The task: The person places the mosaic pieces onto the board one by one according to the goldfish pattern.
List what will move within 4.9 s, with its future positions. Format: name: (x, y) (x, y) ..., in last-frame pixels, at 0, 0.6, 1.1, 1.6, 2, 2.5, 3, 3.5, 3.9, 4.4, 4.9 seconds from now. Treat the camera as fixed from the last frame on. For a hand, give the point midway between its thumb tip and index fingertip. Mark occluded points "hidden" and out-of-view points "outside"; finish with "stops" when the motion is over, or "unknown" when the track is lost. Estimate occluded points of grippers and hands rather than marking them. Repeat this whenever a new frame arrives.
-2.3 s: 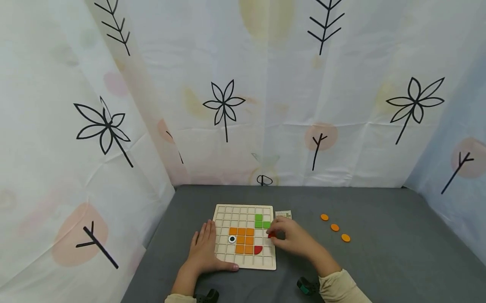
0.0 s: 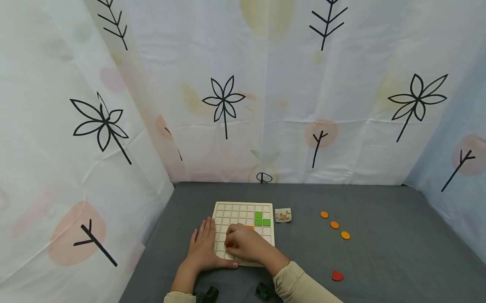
right hand: (224, 251) (226, 251) (226, 251) (227, 250) (227, 251) (227, 250) (229, 247) (230, 249) (229, 249) (230, 248) (256, 244)

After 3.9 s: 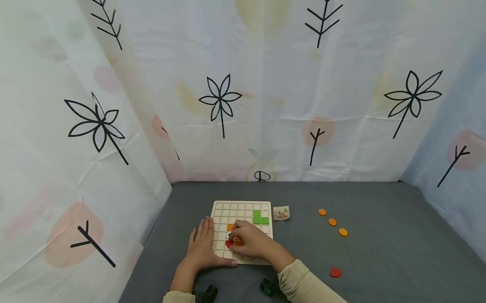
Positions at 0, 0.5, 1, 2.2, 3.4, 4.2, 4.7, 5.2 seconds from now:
red quarter-circle mosaic piece: (336, 272) (336, 272) hidden (335, 273) (329, 270) (291, 245) (262, 228) (243, 226)
right hand: (228, 247) (228, 247) (254, 243) (325, 274) (326, 274) (288, 251) (257, 234) (237, 227)

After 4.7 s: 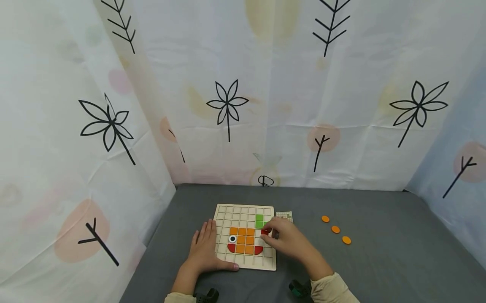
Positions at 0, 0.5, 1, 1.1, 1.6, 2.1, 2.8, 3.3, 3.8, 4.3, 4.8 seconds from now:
red quarter-circle mosaic piece: (265, 231) (246, 230) (238, 224) (237, 225) (237, 226) hidden hidden (234, 225) stops
right hand: (260, 237) (240, 230) (234, 229) (233, 230) (234, 230) (231, 231) (232, 232) (233, 234) (244, 233) (280, 226) (333, 232)

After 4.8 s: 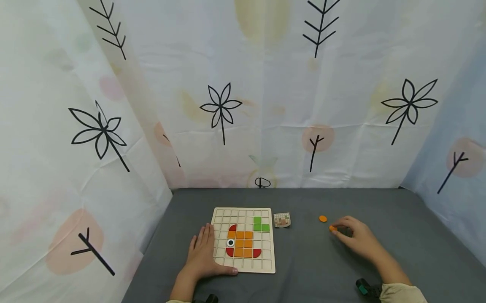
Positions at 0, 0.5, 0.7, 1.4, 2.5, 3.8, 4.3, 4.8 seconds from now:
orange round mosaic piece: (344, 239) (344, 239) (344, 239) (325, 236) (226, 250) (220, 252) stops
right hand: (331, 232) (340, 239) (340, 243) (321, 241) (223, 252) (218, 256) (239, 243) (302, 222)

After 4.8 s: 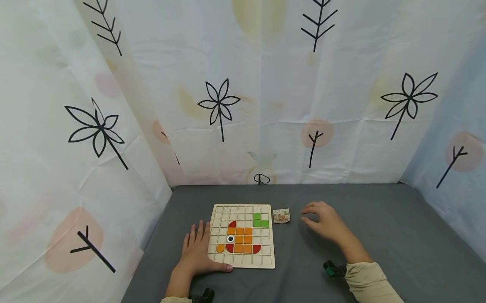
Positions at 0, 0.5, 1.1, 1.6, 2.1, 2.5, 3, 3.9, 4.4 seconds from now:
orange round mosaic piece: (332, 224) (332, 223) (333, 224) (322, 216) (255, 225) (221, 237) (214, 239) stops
right hand: (301, 218) (326, 226) (329, 229) (320, 221) (252, 229) (218, 242) (211, 242) (213, 241) (251, 222)

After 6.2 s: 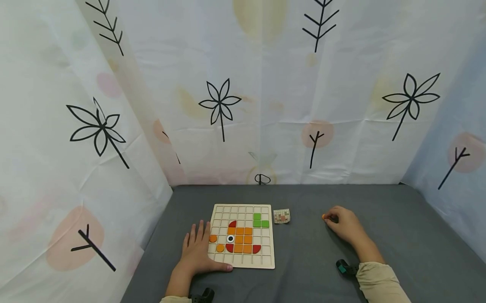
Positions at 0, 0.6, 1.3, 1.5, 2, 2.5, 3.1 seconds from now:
orange round mosaic piece: (324, 216) (315, 214) (248, 207) (232, 212) (217, 224) stops
right hand: (324, 223) (315, 218) (245, 211) (230, 216) (214, 226) (214, 225) (228, 220)

